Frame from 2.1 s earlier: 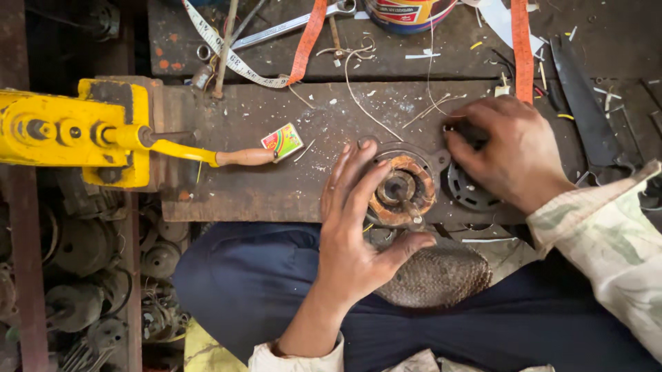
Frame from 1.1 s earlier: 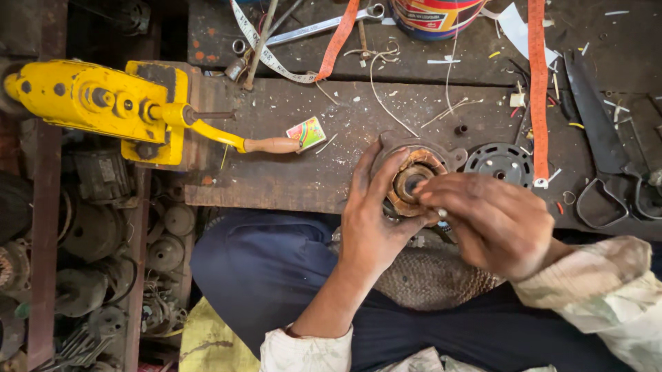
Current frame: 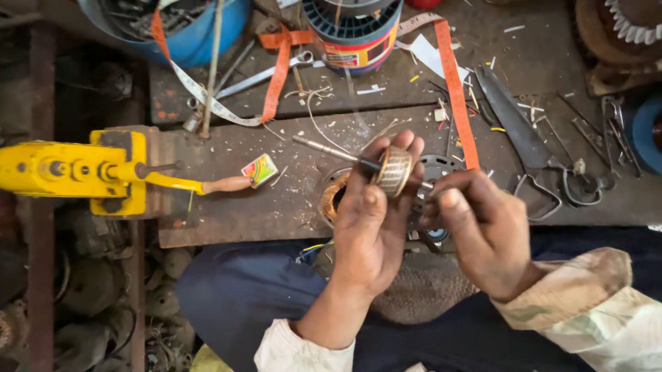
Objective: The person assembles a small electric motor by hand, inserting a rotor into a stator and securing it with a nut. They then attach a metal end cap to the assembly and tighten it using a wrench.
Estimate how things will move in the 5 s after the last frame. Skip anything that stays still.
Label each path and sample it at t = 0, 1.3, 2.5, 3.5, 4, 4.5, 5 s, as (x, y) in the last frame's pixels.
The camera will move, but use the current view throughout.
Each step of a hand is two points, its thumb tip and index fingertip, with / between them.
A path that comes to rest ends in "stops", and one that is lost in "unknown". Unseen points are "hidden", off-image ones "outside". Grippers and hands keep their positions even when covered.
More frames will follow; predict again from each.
motor rotor with steel shaft: (391, 170) (360, 191) (315, 187) (366, 217) (368, 211) (359, 205) (353, 203)
left hand: (371, 192)/(384, 140) (341, 205)/(356, 166) (314, 212)/(301, 166) (395, 252)/(345, 175) (378, 256)/(335, 159) (374, 248)/(344, 165) (374, 248)/(344, 165)
right hand: (449, 192)/(439, 195) (399, 204)/(393, 195) (449, 151)/(449, 134) (415, 245)/(405, 215) (424, 240)/(425, 211) (399, 222)/(408, 201) (383, 221)/(390, 202)

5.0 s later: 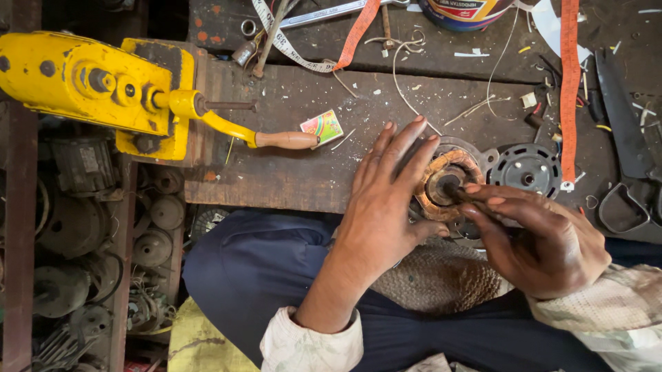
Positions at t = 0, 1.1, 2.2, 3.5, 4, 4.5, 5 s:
motor rotor with steel shaft: (448, 186) (439, 183) (446, 156) stops
cream plastic jar: hidden hidden hidden outside (608, 315) (538, 302) (526, 292)
left hand: (439, 237)/(435, 137) (442, 229)/(427, 132) (443, 218)/(422, 126) (632, 349)/outside (518, 303)/(643, 304) (492, 314)/(513, 235) (487, 300)/(477, 218)
right hand: (469, 211)/(500, 193) (461, 205)/(482, 183) (518, 210)/(595, 150) outside (552, 355)/(550, 304) (596, 340)/(541, 240) (619, 346)/(539, 247)

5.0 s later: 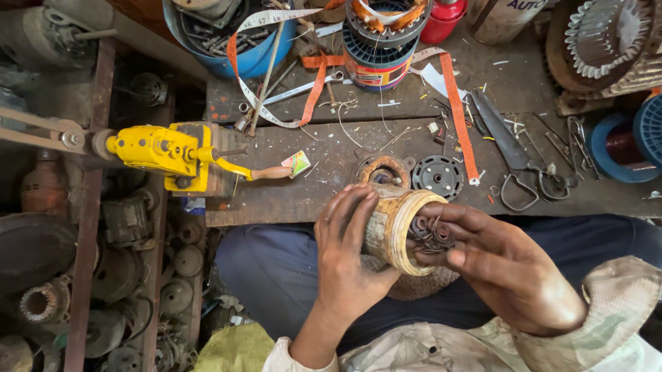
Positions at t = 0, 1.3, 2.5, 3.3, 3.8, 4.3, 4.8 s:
cream plastic jar: (401, 229) (366, 155) (317, 104) stops
bunch of dark washers: (432, 231) (400, 143) (344, 123) (337, 85) (336, 90) (335, 96) (335, 117)
left hand: (407, 257)/(373, 195) (376, 187)/(326, 125) (322, 125)/(310, 109) (320, 80)/(324, 63) (317, 85)/(318, 73) (314, 88)/(314, 82) (316, 90)/(315, 82)
right hand: (461, 256)/(425, 215) (405, 128)/(391, 121) (366, 103)/(341, 106) (342, 72)/(323, 65) (344, 79)/(327, 72) (343, 89)/(325, 79) (325, 82)/(319, 60)

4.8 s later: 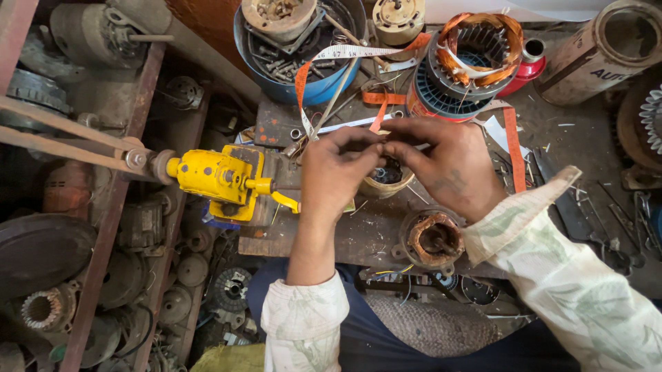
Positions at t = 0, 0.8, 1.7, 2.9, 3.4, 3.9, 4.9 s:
left hand: (377, 149)/(377, 140) (381, 147)/(374, 140) (453, 251)/(459, 243) (439, 253)/(454, 222) (440, 257)/(459, 236) (441, 259)/(458, 237) (451, 276)/(467, 242)
right hand: (395, 149)/(390, 124) (483, 199)/(478, 189) (480, 263)/(478, 247) (456, 273)/(461, 254) (458, 276)/(458, 259) (451, 274)/(465, 256) (474, 275)/(484, 244)

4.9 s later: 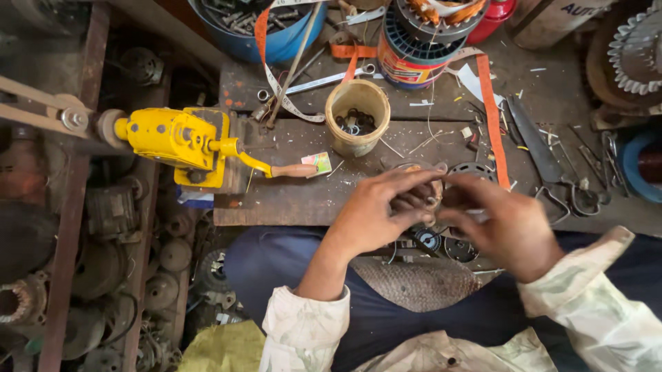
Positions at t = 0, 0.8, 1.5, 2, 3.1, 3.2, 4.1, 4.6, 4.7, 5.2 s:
motor rotor with steel shaft: hidden hidden hidden hidden (409, 217) (419, 219) (449, 244) (433, 224) (416, 210) (408, 203)
stator housing with copper windings: (419, 193) (419, 193) (419, 193) (419, 193) (400, 196) (413, 193) (440, 219) (420, 201) (401, 190) (397, 187)
round metal end cap: (472, 181) (488, 196) (426, 206) (431, 211) (411, 206) (426, 214) (458, 243) (443, 228) (429, 214) (425, 210)
left hand: (424, 216)/(437, 180) (417, 210)/(424, 186) (419, 199)/(411, 168) (397, 277)/(391, 147) (398, 211)/(377, 181) (418, 235)/(396, 186) (448, 276)/(423, 192) (434, 253)/(405, 183) (424, 238)/(388, 175) (422, 226)/(382, 172)
right hand: (446, 213)/(455, 182) (459, 235)/(531, 152) (408, 244)/(446, 162) (507, 294)/(539, 169) (421, 218)/(427, 185) (438, 243)/(447, 185) (473, 281)/(464, 191) (463, 247)/(465, 180) (449, 234)/(470, 200) (435, 224)/(425, 239)

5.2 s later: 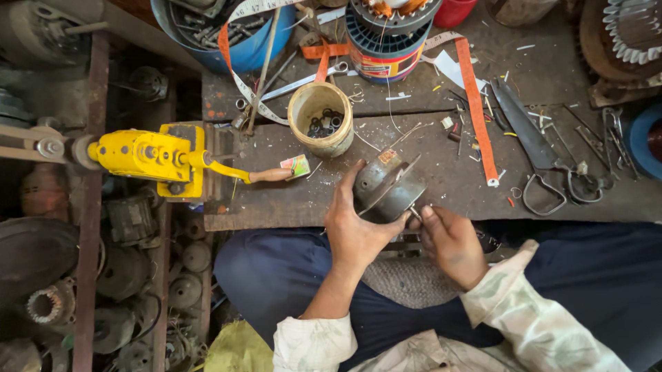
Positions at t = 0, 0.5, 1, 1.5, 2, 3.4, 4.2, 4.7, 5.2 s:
right hand: (426, 211)/(417, 227) (422, 216)/(418, 228) (438, 209)/(432, 219) (437, 212)/(426, 224) (435, 211)/(428, 218) (430, 227)/(431, 216) (440, 212)/(431, 237) (427, 222)/(433, 228) (430, 220)/(426, 242)

